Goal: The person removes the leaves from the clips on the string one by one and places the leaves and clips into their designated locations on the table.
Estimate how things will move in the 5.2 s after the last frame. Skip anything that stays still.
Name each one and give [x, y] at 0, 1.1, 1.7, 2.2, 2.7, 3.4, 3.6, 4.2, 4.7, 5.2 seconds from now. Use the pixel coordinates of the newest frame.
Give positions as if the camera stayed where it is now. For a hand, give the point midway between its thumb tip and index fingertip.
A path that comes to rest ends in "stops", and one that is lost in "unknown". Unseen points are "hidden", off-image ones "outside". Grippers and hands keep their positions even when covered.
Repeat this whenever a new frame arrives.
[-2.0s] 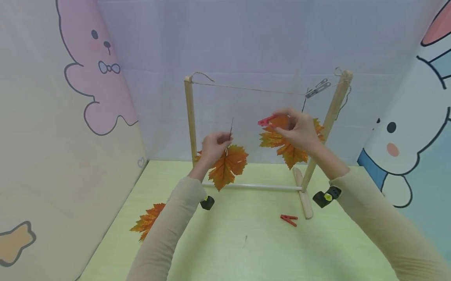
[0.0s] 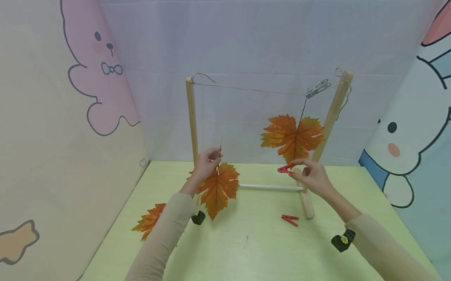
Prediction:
orange maple leaf: [217, 187] [208, 208] [203, 218] [202, 225] [200, 231] stops
red clothespin: [285, 169] [287, 186] [287, 194] [286, 198] [285, 201] [284, 205] [284, 206] [284, 207] [287, 206] [289, 206]
left hand: [220, 154] [216, 174] [211, 185] [212, 195] [210, 203] [209, 206] stops
right hand: [288, 170] [289, 188] [289, 195] [287, 199] [286, 202] [285, 206] [285, 207] [285, 208] [288, 207] [293, 207]

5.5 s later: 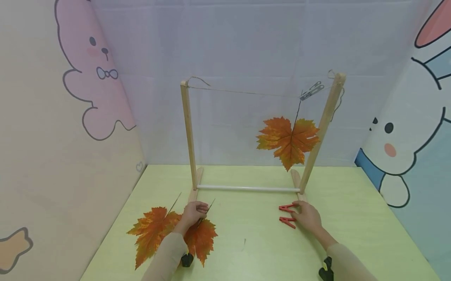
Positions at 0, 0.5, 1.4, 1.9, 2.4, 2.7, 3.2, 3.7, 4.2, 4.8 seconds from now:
left hand: [207, 211] [207, 212] [210, 183] [220, 171] [226, 162] [228, 155] [237, 150] [249, 142] [255, 128] [270, 121]
right hand: [291, 209] [291, 210] [295, 198] [299, 186] [299, 179] [300, 175] [300, 162] [302, 150] [306, 136] [318, 104]

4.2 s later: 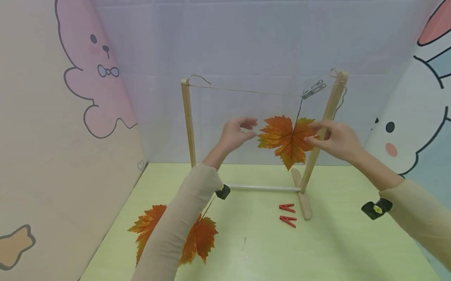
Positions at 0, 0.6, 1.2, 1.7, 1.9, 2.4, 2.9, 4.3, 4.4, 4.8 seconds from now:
orange maple leaf: [290, 139] [290, 139] [290, 139] [290, 139] [290, 139] [293, 141] [298, 144] [285, 147] [283, 148] [270, 152]
left hand: [256, 127] [271, 120] [291, 117] [298, 113] [299, 112] [302, 110] [304, 110] [295, 115] [294, 117] [280, 122]
right hand: [307, 135] [320, 103] [325, 86] [322, 87] [321, 88] [322, 87] [319, 84] [324, 83] [324, 82] [318, 86]

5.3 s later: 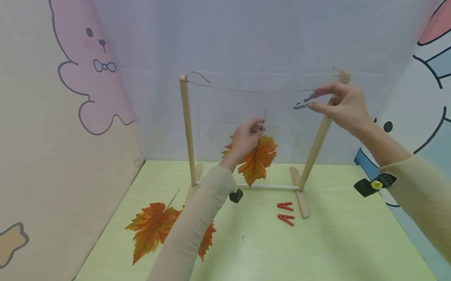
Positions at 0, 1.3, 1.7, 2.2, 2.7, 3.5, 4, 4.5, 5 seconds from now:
orange maple leaf: [254, 156] [231, 173] [226, 181] [224, 191] [220, 201] [218, 214] [219, 222] [217, 229] [215, 233]
gray clothespin: [306, 102] [299, 135] [296, 141] [296, 147] [295, 157] [293, 175] [291, 180] [293, 184] [293, 190]
left hand: [263, 126] [238, 142] [233, 150] [231, 158] [227, 165] [226, 179] [223, 186] [222, 195] [221, 200]
right hand: [310, 100] [302, 134] [299, 140] [299, 147] [298, 157] [295, 176] [293, 180] [295, 184] [295, 189]

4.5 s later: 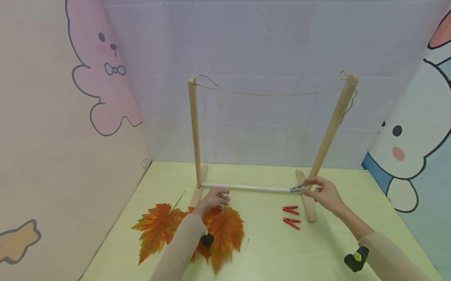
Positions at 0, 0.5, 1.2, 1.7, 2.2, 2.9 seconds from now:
gray clothespin: [299, 188] [299, 194] [300, 200] [299, 208] [294, 221] [289, 234]
right hand: [301, 188] [302, 193] [303, 200] [301, 208] [295, 221] [291, 234]

